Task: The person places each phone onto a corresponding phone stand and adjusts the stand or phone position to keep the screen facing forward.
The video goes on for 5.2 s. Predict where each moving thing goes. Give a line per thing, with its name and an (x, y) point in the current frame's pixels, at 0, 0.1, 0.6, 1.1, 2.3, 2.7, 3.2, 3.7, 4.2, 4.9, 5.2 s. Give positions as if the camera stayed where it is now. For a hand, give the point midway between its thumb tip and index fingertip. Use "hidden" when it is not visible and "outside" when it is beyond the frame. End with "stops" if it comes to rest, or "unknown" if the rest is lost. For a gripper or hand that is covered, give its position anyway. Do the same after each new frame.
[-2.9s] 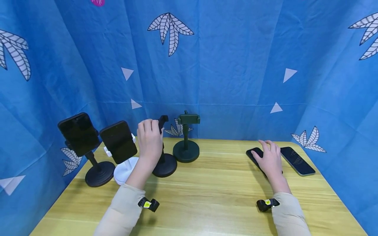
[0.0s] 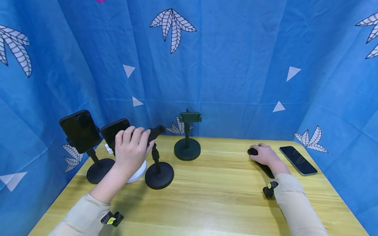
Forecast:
black smartphone: (262, 164) (262, 164) (262, 164) (262, 162) (255, 152) (253, 151) (249, 149) (245, 147) (238, 145) (227, 143) (220, 143)
right hand: (250, 150) (250, 150) (250, 151) (251, 147) (247, 139) (245, 137) (242, 135) (238, 133) (232, 131) (221, 130) (214, 129)

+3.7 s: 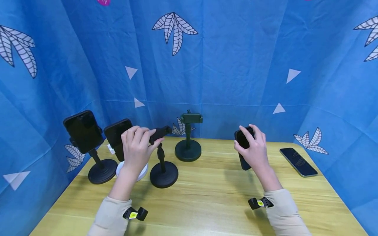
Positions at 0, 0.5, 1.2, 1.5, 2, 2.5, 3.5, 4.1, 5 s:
black smartphone: (245, 147) (239, 146) (227, 144) (221, 143) (206, 141) (194, 139) (175, 135) (168, 130) (158, 121)
left hand: (159, 135) (159, 135) (158, 135) (158, 136) (158, 136) (157, 135) (157, 136) (155, 136) (150, 137)
right hand: (238, 134) (232, 132) (222, 131) (214, 130) (200, 128) (189, 126) (169, 123) (162, 118) (151, 107)

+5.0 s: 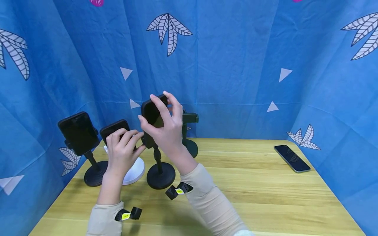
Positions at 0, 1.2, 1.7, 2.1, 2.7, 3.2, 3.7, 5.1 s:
black smartphone: (154, 121) (154, 119) (151, 126) (152, 126) (153, 125) (151, 125) (151, 124) (152, 129)
right hand: (147, 108) (148, 103) (143, 113) (145, 113) (145, 111) (143, 110) (143, 109) (145, 115)

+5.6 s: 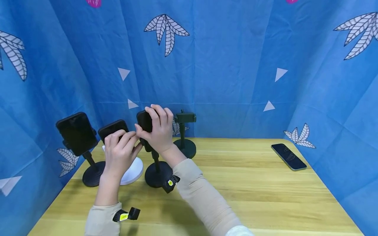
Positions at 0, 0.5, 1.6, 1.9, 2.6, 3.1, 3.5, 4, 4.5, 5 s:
right hand: (143, 116) (141, 115) (140, 117) (140, 117) (136, 117) (137, 117) (138, 117) (141, 117) (143, 119) (151, 118)

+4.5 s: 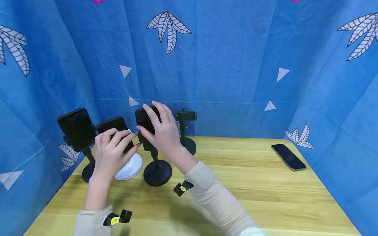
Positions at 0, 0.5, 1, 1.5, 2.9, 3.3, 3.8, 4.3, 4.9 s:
left hand: (140, 138) (143, 138) (148, 137) (162, 136) (199, 125) (198, 120) (193, 117) (189, 116) (189, 117)
right hand: (144, 117) (152, 116) (168, 116) (189, 117) (241, 134) (256, 134) (273, 135) (287, 136) (291, 138)

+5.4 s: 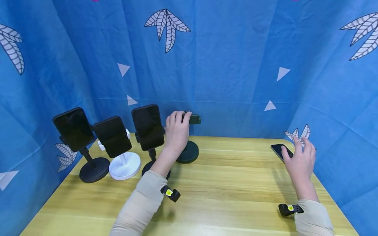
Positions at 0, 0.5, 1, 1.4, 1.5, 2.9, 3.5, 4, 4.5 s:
dark green phone stand: (187, 140) (188, 144) (189, 150) (189, 154) stops
left hand: (191, 118) (194, 122) (196, 127) (197, 131) stops
right hand: (289, 142) (288, 142) (288, 142) (285, 140) (284, 140) (274, 145) stops

